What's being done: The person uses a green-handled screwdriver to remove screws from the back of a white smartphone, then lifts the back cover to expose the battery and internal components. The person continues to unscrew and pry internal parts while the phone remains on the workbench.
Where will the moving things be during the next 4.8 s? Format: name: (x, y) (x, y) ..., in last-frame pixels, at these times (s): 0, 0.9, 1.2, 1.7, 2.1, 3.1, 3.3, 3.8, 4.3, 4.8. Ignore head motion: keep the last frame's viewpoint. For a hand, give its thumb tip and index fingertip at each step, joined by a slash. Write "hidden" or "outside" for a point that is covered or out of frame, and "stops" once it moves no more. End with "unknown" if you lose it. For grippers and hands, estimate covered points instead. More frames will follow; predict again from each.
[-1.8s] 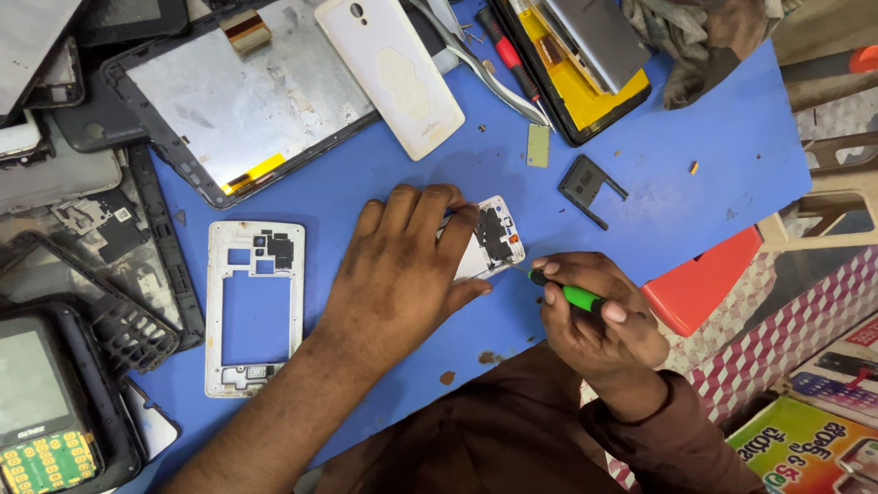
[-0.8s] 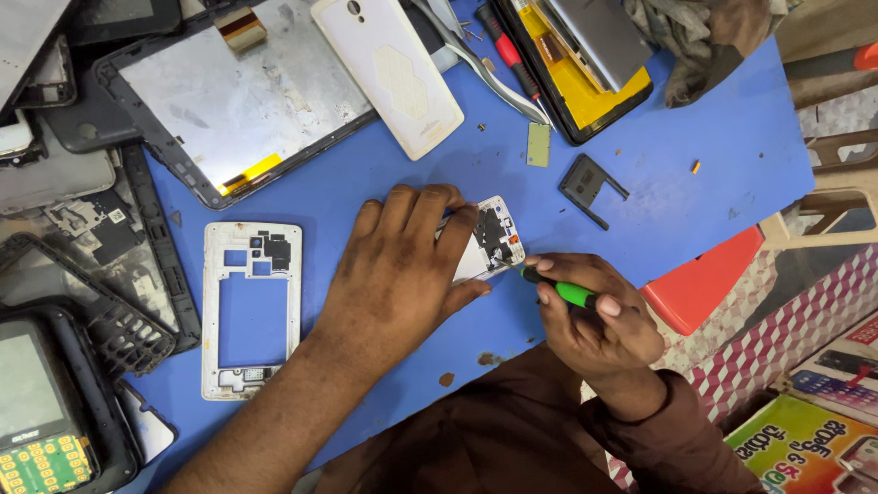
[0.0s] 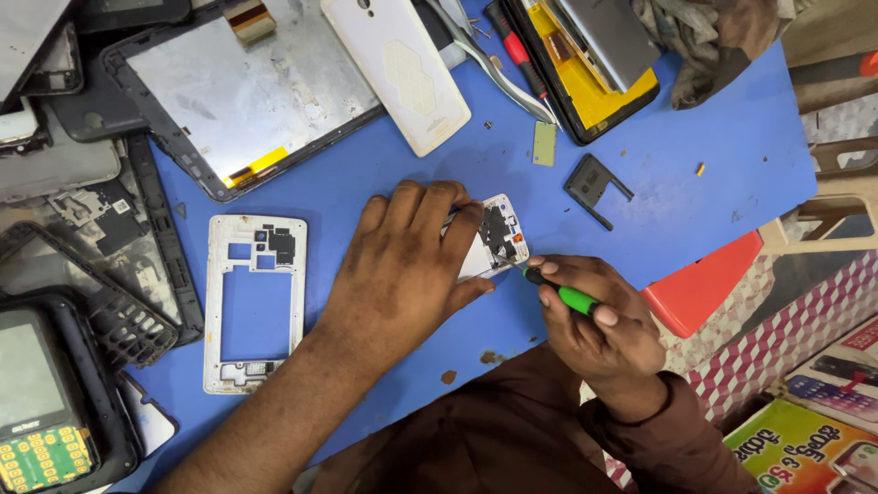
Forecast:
green and black screwdriver: (571, 296) (546, 271) (563, 276) (582, 295) (575, 292) (566, 291) (574, 291) (565, 302) (564, 302) (552, 285)
right hand: (548, 281)/(586, 292) (527, 267)/(557, 271) (547, 273)/(597, 259) (568, 287)/(625, 271) (563, 281)/(605, 281) (553, 283)/(585, 284) (560, 284)/(595, 283) (553, 295)/(584, 292) (553, 294)/(578, 295) (540, 275)/(563, 287)

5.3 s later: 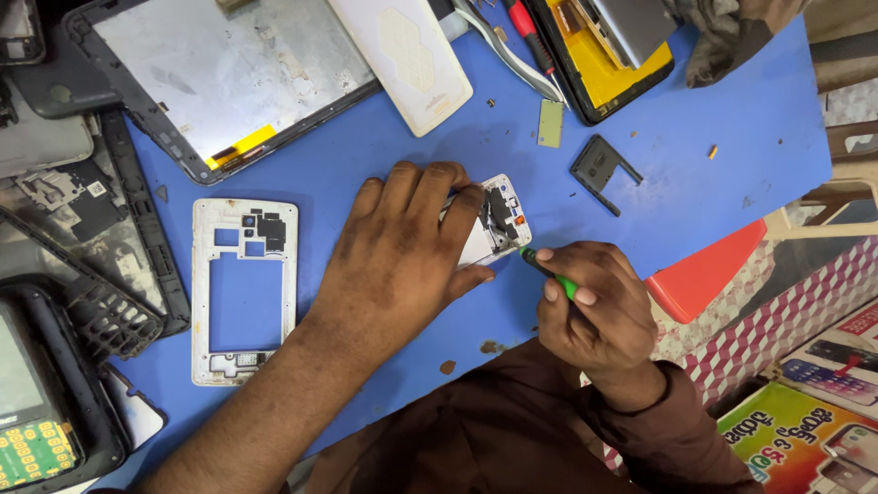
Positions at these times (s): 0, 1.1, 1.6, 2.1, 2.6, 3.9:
green and black screwdriver: (564, 284) (576, 268) (570, 272) (582, 266) (602, 294) (606, 300)
right hand: (552, 274)/(578, 274) (568, 261)/(598, 261) (559, 263)/(592, 262) (569, 258)/(596, 261) (584, 283)/(638, 268) (587, 283)/(641, 286)

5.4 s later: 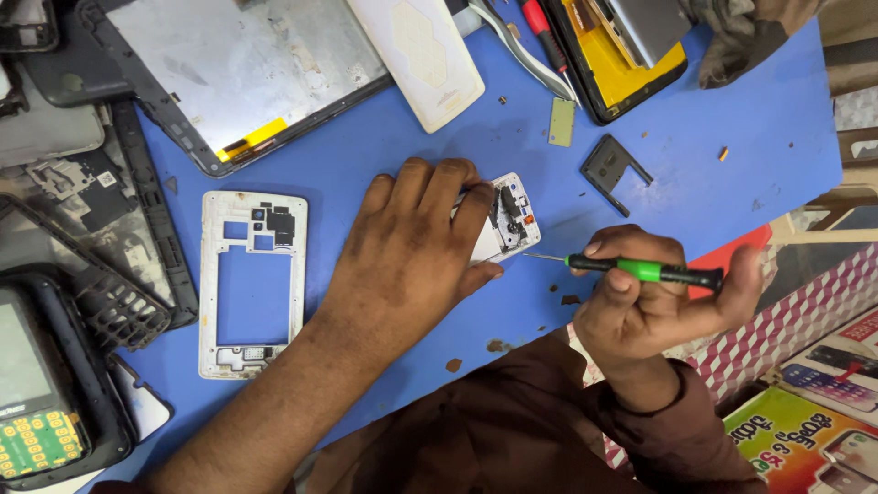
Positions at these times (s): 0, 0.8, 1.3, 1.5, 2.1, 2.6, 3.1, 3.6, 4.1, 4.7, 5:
green and black screwdriver: (630, 268) (621, 266) (605, 283) (603, 280) (612, 275) (604, 285) (610, 287) (609, 269) (603, 254) (584, 220) (588, 254)
white smartphone with exposed internals: (491, 226) (485, 209) (485, 199) (484, 200) (487, 199) (485, 201) (484, 203) (483, 205) (482, 212) stops
left hand: (489, 281)/(478, 198) (480, 268)/(472, 180) (477, 253)/(470, 168) (477, 252)/(471, 170) (481, 252)/(472, 171) (481, 252)/(472, 172) (481, 253)/(472, 173) (481, 264)/(472, 175) (480, 267)/(469, 184) stops
right hand: (624, 270)/(735, 258) (581, 281)/(590, 249) (571, 279)/(584, 259) (567, 279)/(579, 255) (570, 277)/(574, 249) (560, 286)/(570, 252) (569, 290)/(576, 262) (573, 272)/(582, 251) (564, 249)/(576, 236) (548, 233)/(555, 209) (542, 261)/(551, 233)

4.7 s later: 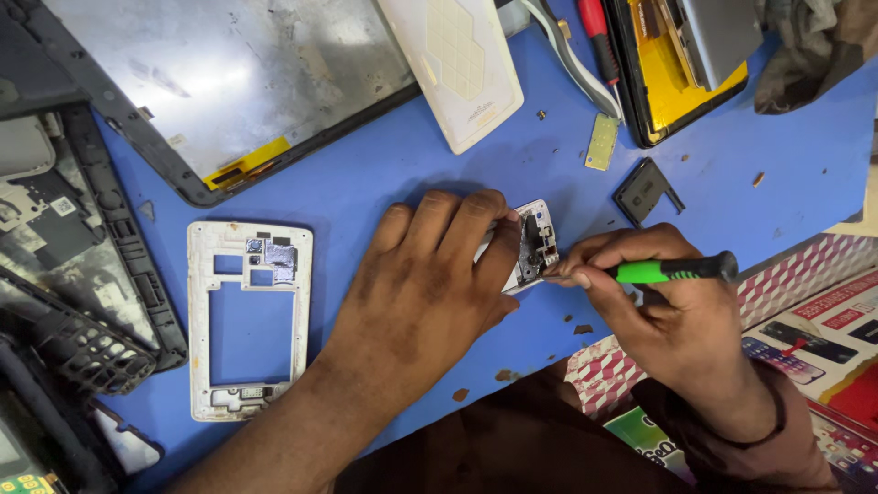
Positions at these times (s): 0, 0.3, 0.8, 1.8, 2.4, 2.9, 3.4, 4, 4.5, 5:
green and black screwdriver: (630, 273) (628, 312) (619, 351) (630, 335) (638, 327) (641, 322) (638, 320) (639, 317) (638, 314) (633, 313)
right hand: (584, 276)/(599, 255) (572, 306)/(590, 282) (564, 329)/(581, 307) (581, 320)/(596, 299) (596, 310)/(600, 295) (599, 312)/(600, 293) (595, 310)/(603, 291) (595, 309)/(600, 290) (596, 304)/(598, 287) (591, 303)/(594, 286)

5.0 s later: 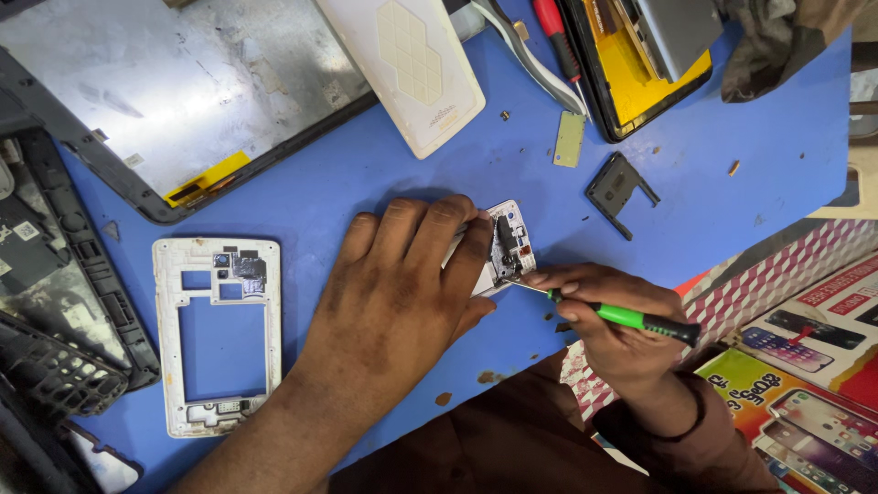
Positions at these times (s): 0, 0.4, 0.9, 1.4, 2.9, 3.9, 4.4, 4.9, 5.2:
green and black screwdriver: (610, 313) (610, 314) (616, 312) (661, 296) (573, 283) (585, 244) (582, 247) (603, 267) (629, 266)
white smartphone with exposed internals: (491, 255) (491, 255) (492, 254) (494, 257) (487, 284) (478, 278) (479, 280) (474, 284) (490, 293)
left hand: (481, 318)/(476, 224) (481, 317)/(476, 223) (479, 317)/(477, 222) (481, 319)/(480, 222) (479, 343)/(481, 252) (468, 330)/(465, 247) (466, 335)/(467, 245) (466, 346)/(470, 250) (494, 342)/(495, 264)
right hand: (568, 305)/(572, 288) (568, 304)/(571, 288) (574, 303)/(574, 288) (653, 320)/(628, 272) (506, 281)/(533, 277) (520, 245)/(543, 235) (514, 245)/(541, 243) (549, 252)/(564, 247) (581, 253)/(592, 244)

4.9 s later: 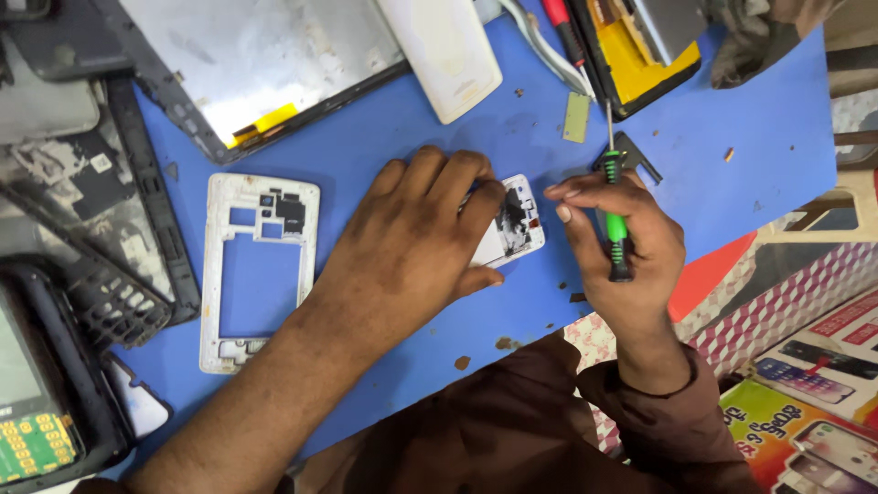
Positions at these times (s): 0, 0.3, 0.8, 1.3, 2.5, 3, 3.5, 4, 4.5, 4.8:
green and black screwdriver: (615, 214) (640, 214) (642, 217) (655, 228) (636, 225) (630, 224) (563, 213) (539, 217) stops
white smartphone with exposed internals: (495, 229) (508, 228) (512, 213) (499, 216) (501, 214) (485, 220) (470, 216) (446, 218) stops
left hand: (490, 290)/(491, 196) (514, 276)/(511, 199) (539, 242)/(531, 215) (533, 233)/(530, 213) (530, 219)/(528, 217) (512, 219)/(515, 209) (498, 239)/(501, 218) (484, 248)/(485, 232) (479, 247)/(477, 231) (477, 247)/(477, 231)
right hand: (564, 206)/(577, 196) (594, 205)/(603, 194) (602, 215)/(607, 200) (612, 227)/(622, 208) (605, 219)/(607, 203) (596, 218)/(598, 204) (545, 232)/(548, 202) (529, 231)/(521, 212) stops

